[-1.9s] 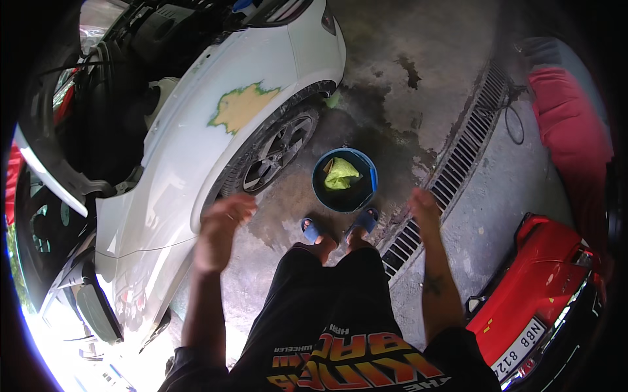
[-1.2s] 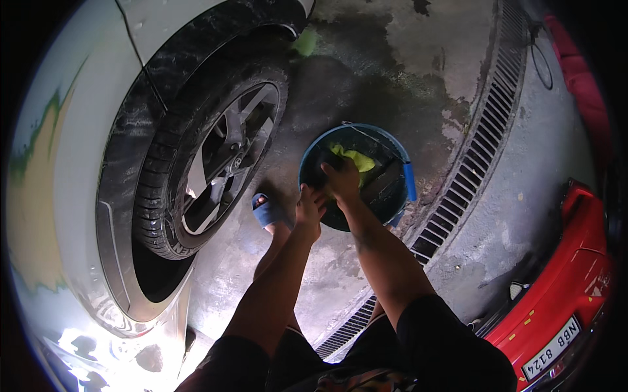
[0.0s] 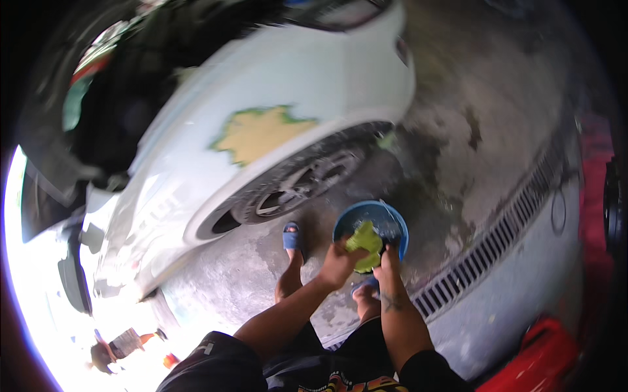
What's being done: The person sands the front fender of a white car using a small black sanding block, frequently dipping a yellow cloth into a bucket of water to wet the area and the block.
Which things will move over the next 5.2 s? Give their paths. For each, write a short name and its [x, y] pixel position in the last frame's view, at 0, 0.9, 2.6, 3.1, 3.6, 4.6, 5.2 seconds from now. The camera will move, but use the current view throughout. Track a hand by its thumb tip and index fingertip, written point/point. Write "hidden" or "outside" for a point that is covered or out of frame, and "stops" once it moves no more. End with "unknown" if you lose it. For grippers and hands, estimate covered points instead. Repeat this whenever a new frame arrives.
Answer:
yellow cloth: [365, 245] [298, 259] [209, 280] [228, 222] [282, 65] [260, 60] [259, 61]
black sanding block with sandpaper: [386, 245] [280, 259] [234, 271] [259, 213] [334, 105] [307, 89] [288, 95]
left hand: [364, 254]/[363, 241] [271, 249]/[289, 246] [220, 269]/[229, 265] [256, 200]/[265, 203] [273, 83]/[290, 45] [256, 74]/[254, 37] [252, 73]/[251, 40]
right hand: [384, 240]/[382, 234] [255, 270]/[283, 228] [234, 310]/[216, 234] [264, 232]/[260, 192] [324, 106]/[357, 100] [314, 90]/[334, 74] [278, 107]/[301, 91]

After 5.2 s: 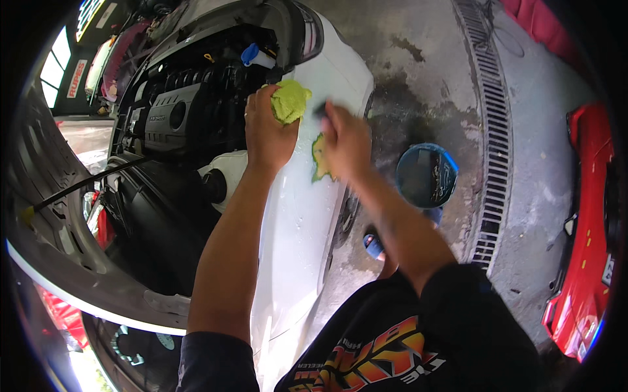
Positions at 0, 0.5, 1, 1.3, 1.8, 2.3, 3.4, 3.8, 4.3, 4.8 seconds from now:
black sanding block with sandpaper: [323, 113] [311, 157] [312, 131] [307, 155] [303, 160] [328, 100] [333, 121] [332, 105] [346, 103] [329, 122]
right hand: [323, 125]/[328, 105] [314, 173]/[313, 148] [318, 146]/[315, 123] [315, 169]/[310, 148] [310, 171]/[307, 150] [332, 112]/[332, 95] [337, 129]/[340, 109] [336, 115]/[336, 98] [345, 110]/[352, 95] [333, 132]/[333, 112]

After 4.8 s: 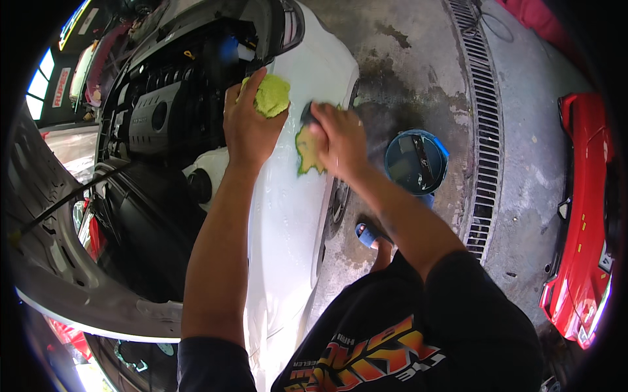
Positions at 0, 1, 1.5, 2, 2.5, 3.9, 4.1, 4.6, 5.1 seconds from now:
yellow cloth: [270, 95] [276, 86] [282, 82] [280, 85] [283, 82] [288, 76] [277, 84] [273, 84] [272, 83]
black sanding block with sandpaper: [311, 115] [329, 138] [352, 90] [333, 124] [346, 82] [332, 61] [290, 153] [293, 172] [297, 159]
left hand: [279, 107]/[262, 74] [279, 101]/[270, 68] [285, 97]/[277, 63] [283, 99]/[273, 66] [287, 97]/[277, 64] [294, 84]/[277, 69] [282, 91]/[264, 79] stops
right hand: [316, 125]/[315, 104] [329, 140]/[335, 122] [348, 92]/[356, 79] [335, 123]/[339, 107] [344, 87]/[350, 73] [331, 62]/[334, 51] [297, 165]/[292, 144] [301, 177]/[294, 156] [303, 175]/[302, 152]

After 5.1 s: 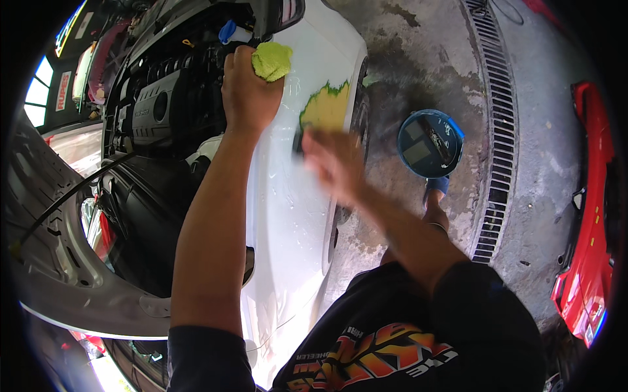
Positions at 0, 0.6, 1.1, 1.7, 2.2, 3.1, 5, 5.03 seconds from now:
yellow cloth: [271, 61] [281, 52] [276, 55] [271, 67] [283, 62] [277, 66] [379, 302] [380, 299]
black sanding block with sandpaper: [302, 140] [354, 57] [350, 69] [328, 128] [360, 63] [389, 55] [404, 286] [406, 283]
left hand: [282, 67]/[258, 54] [289, 63]/[267, 47] [286, 64]/[264, 49] [280, 75]/[261, 54] [290, 72]/[271, 42] [280, 77]/[275, 45] [386, 294]/[382, 278] [388, 291]/[383, 278]
right hand: [310, 158]/[306, 133] [346, 67]/[354, 57] [342, 81]/[349, 70] [329, 127]/[332, 110] [352, 74]/[359, 67] [403, 32]/[378, 33] [415, 279]/[393, 277] [412, 283]/[396, 274]

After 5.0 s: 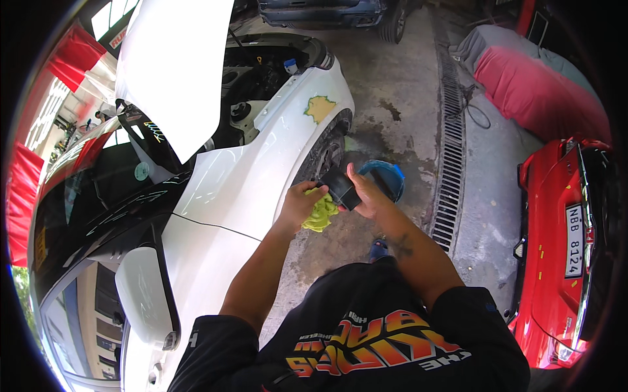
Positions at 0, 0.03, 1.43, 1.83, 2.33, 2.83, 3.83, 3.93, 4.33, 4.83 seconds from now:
yellow cloth: [319, 211] [320, 210] [314, 214] [337, 212] [388, 152] [383, 150] [380, 155] [376, 170] [374, 188] [363, 128]
black sanding block with sandpaper: [341, 188] [342, 187] [329, 173] [354, 172] [390, 123] [373, 134] [390, 192] [385, 197] [377, 206] [367, 174]
left hand: [327, 189]/[325, 190] [329, 189]/[325, 192] [316, 184]/[324, 180] [350, 185]/[348, 172] [381, 123]/[383, 132] [357, 131]/[371, 134] [387, 185]/[386, 196] [384, 188]/[382, 203] [379, 200]/[376, 208] [364, 169]/[365, 183]
right hand: [348, 165]/[334, 179] [346, 169]/[336, 179] [337, 191]/[321, 171] [357, 186]/[355, 152] [393, 132]/[393, 129] [378, 134]/[368, 126] [380, 155]/[373, 160] [380, 170]/[370, 174] [380, 189]/[370, 194] [359, 123]/[350, 137]

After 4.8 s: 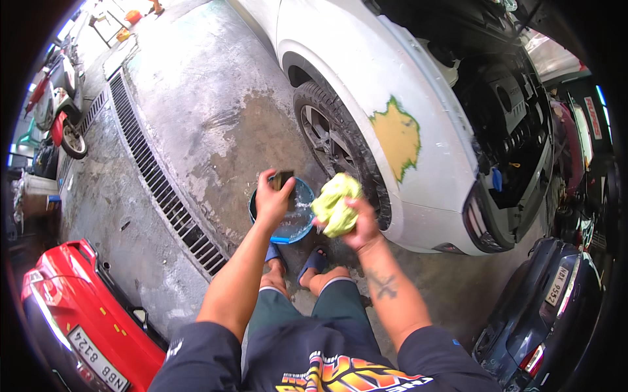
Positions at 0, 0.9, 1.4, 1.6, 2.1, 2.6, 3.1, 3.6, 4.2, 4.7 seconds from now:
yellow cloth: [337, 204] [417, 85] [423, 86] [421, 84] [421, 82] [431, 82] [442, 86] [456, 131] [463, 133] [462, 134]
black sanding block with sandpaper: [282, 180] [328, 66] [362, 99] [338, 65] [338, 52] [401, 112] [419, 126] [372, 63] [427, 138] [423, 138]
left hand: [289, 181]/[274, 172] [340, 75]/[330, 69] [362, 98]/[346, 87] [351, 78]/[335, 68] [356, 69]/[340, 59] [397, 117]/[387, 97] [411, 133]/[407, 105] [381, 89]/[367, 65] [411, 142]/[414, 114] [412, 146]/[412, 120]
right hand: [346, 199]/[335, 178] [417, 103]/[416, 74] [421, 101]/[421, 74] [420, 100]/[420, 72] [418, 96]/[419, 70] [426, 91]/[430, 66] [436, 89]/[443, 74] [451, 144]/[462, 127] stops

